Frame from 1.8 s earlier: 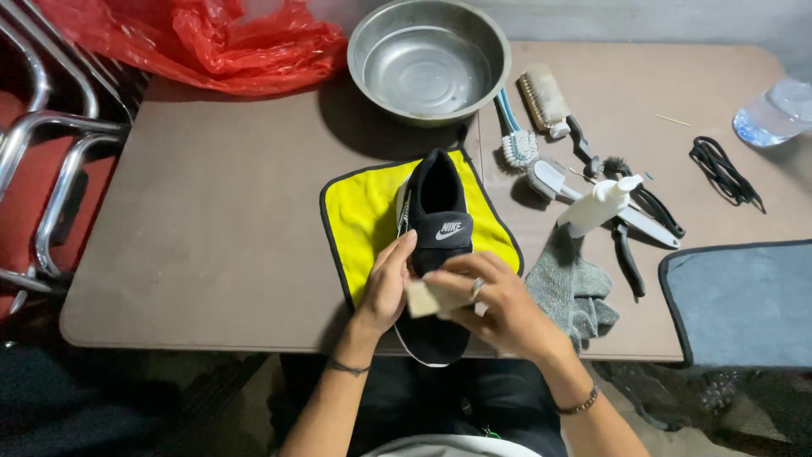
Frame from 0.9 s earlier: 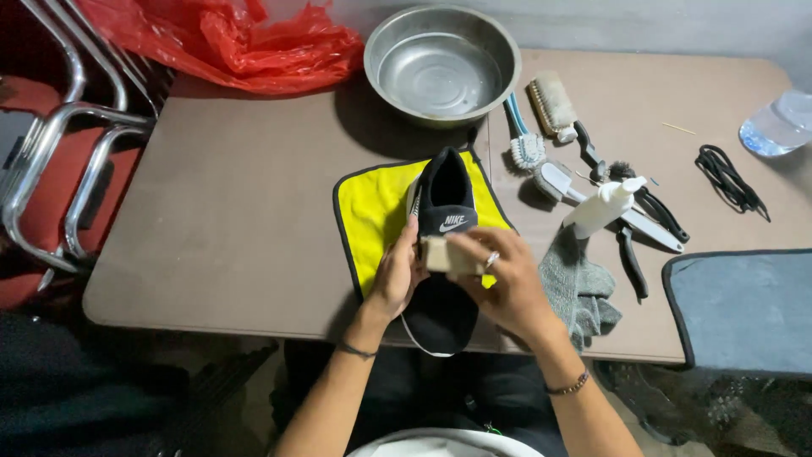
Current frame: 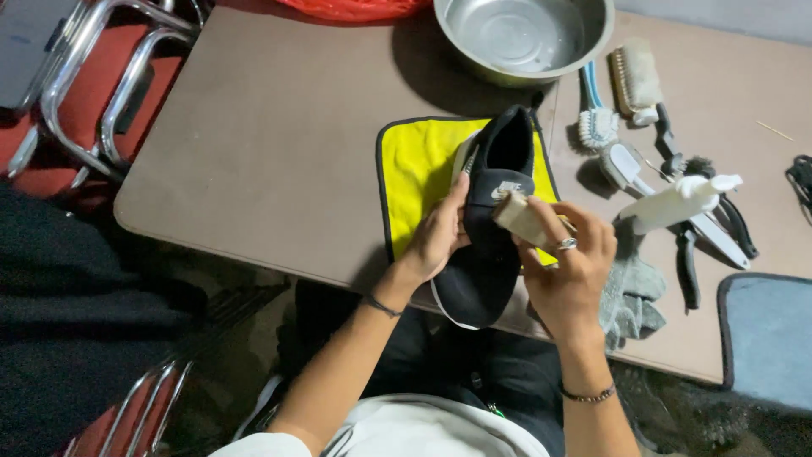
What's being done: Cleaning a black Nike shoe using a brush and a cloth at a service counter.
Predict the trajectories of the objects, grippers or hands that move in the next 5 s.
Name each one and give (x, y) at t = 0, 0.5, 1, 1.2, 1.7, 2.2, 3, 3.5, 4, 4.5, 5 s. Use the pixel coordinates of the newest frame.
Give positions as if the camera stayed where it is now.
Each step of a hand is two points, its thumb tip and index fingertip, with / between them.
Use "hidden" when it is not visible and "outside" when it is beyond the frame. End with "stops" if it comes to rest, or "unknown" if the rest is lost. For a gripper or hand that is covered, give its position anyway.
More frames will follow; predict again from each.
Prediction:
wooden block brush: (528, 222) (521, 226) (542, 223) (534, 228) (524, 222) (515, 229) (507, 248) (542, 227) (528, 226) (506, 247) (517, 237)
left hand: (467, 171)/(503, 196) (469, 172)/(500, 201) (476, 183)/(499, 206) (476, 186)/(496, 208) (479, 189)/(499, 209) (472, 187)/(492, 205) (480, 183)/(501, 203) (479, 181)/(500, 202) (475, 190)/(491, 211) (474, 195)/(485, 217) (468, 195)/(484, 215)
right hand: (512, 239)/(523, 203) (510, 241)/(522, 201) (530, 243)/(547, 203) (522, 252)/(531, 212) (509, 249)/(519, 215) (504, 254)/(518, 215) (510, 262)/(516, 225) (525, 248)/(548, 207) (513, 247)/(531, 207) (500, 256)/(523, 212) (511, 249)/(531, 209)

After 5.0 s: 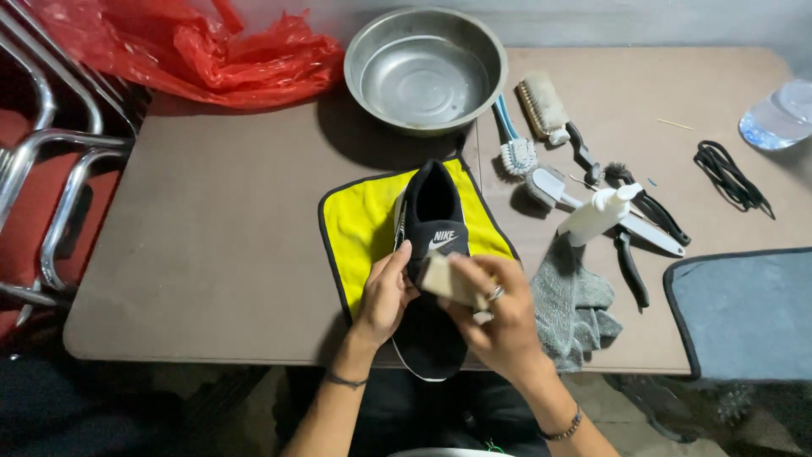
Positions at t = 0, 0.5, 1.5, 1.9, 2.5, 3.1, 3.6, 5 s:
wooden block brush: (450, 282) (474, 246) (427, 299) (453, 231) (524, 245) (513, 244) stops
gray cloth: (574, 305) (574, 305) (574, 305) (574, 305) (574, 305) (574, 305) (552, 312) (426, 221)
left hand: (405, 244)/(426, 260) (410, 243)/(429, 259) (399, 219)/(435, 245) (388, 230)/(438, 242) (438, 270)/(432, 235) (427, 242)/(428, 248) (416, 250)/(428, 244) (445, 287)/(429, 275)
right hand: (450, 293)/(454, 254) (461, 273)/(465, 234) (441, 302)/(417, 270) (450, 266)/(439, 228) (516, 264)/(540, 230) (502, 260)/(526, 236) (514, 319)/(541, 289) (432, 195)/(447, 231)

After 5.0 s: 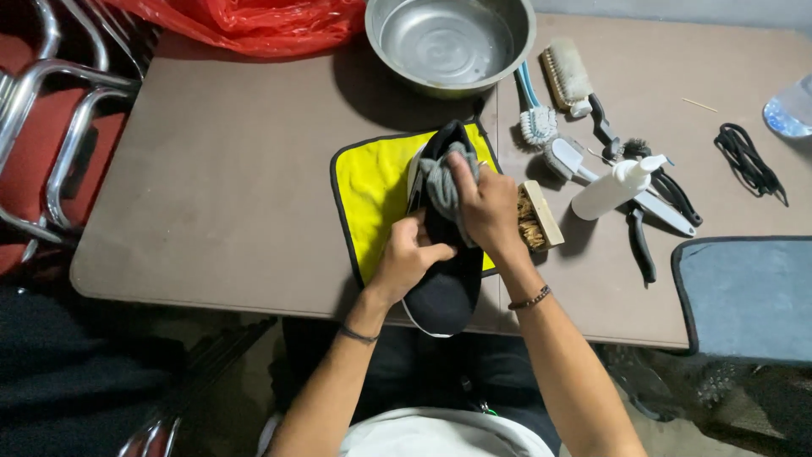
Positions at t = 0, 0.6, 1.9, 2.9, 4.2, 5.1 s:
black Nike shoe: (447, 231) (444, 230) (448, 221) (446, 217) (441, 203) (444, 218)
wooden block brush: (538, 216) (538, 216) (538, 216) (538, 216) (529, 207) (508, 250)
gray cloth: (448, 182) (440, 225) (573, 215) (592, 259) stops
left hand: (461, 250)/(445, 238) (448, 254)/(447, 243) (452, 233)/(457, 218) (446, 197)/(451, 209) (449, 194)/(451, 207) (439, 205)/(458, 234)
right hand: (455, 157)/(465, 196) (434, 226)/(448, 201) (584, 195)/(596, 181) (485, 213)/(467, 215) (510, 216)/(550, 180) (499, 265)/(529, 220)

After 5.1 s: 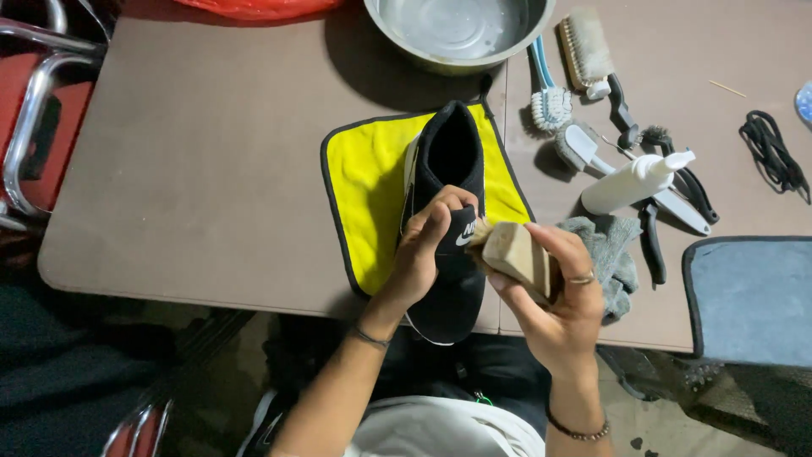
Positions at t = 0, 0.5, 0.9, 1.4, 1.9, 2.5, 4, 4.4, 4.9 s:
wooden block brush: (514, 255) (508, 240) (509, 237) (518, 222) (491, 239) (489, 236) (520, 211) (517, 222) (502, 223)
left hand: (442, 211)/(461, 239) (445, 195)/(477, 222) (446, 194)/(477, 214) (452, 189)/(477, 214) (450, 188)/(479, 208) (453, 185)/(488, 202) (446, 194)/(469, 203) (457, 186)/(485, 192) (473, 230)/(480, 210)
right hand: (504, 273)/(541, 227) (488, 255)/(518, 211) (492, 250)/(524, 205) (499, 248)/(524, 209) (475, 250)/(501, 206) (465, 250)/(489, 202) (511, 227)/(539, 189) (520, 218)/(533, 192) (492, 241)/(531, 194)

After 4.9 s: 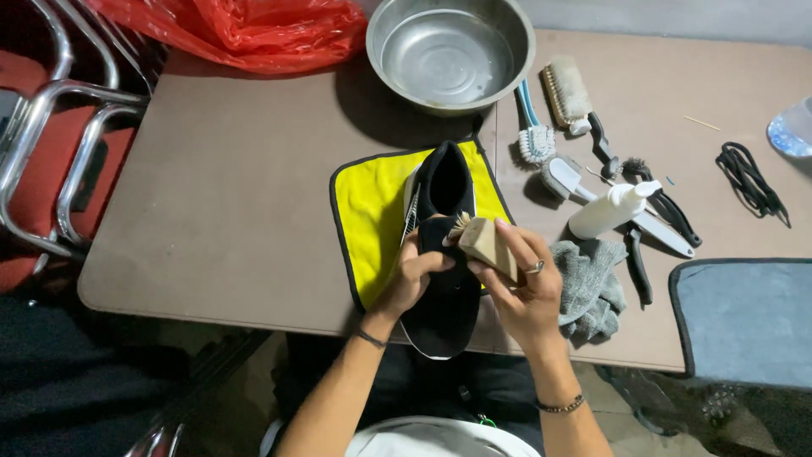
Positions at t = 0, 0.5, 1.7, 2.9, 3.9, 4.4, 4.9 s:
wooden block brush: (486, 245) (465, 244) (473, 239) (454, 244) (455, 248) (461, 244) (469, 232)
left hand: (461, 252)/(467, 234) (474, 268)/(464, 250) (481, 264)/(469, 244) (478, 261)/(471, 237) (472, 265)/(463, 243) stops
right hand: (479, 262)/(511, 219) (459, 261)/(473, 220) (464, 253)/(470, 214) (461, 259)/(455, 212) (460, 263)/(454, 217) (474, 258)/(465, 215) (485, 251)/(474, 212)

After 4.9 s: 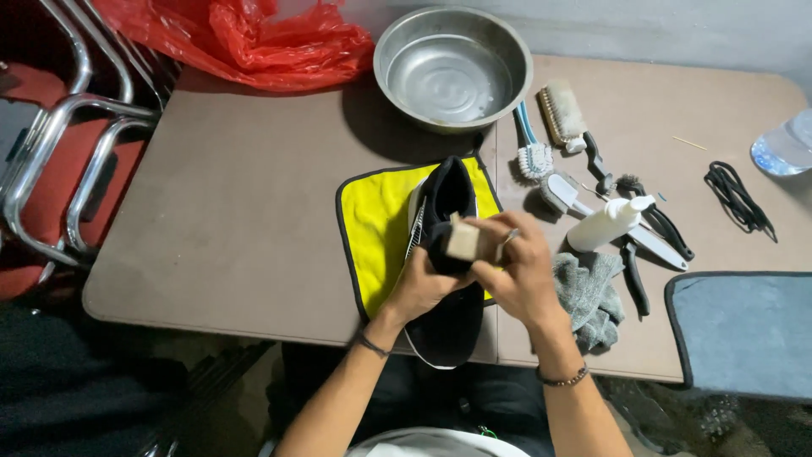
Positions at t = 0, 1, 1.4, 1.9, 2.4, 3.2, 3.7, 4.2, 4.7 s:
wooden block brush: (473, 242) (489, 234) (471, 254) (474, 245) (479, 236) (472, 238) (475, 238) (491, 229) (495, 232)

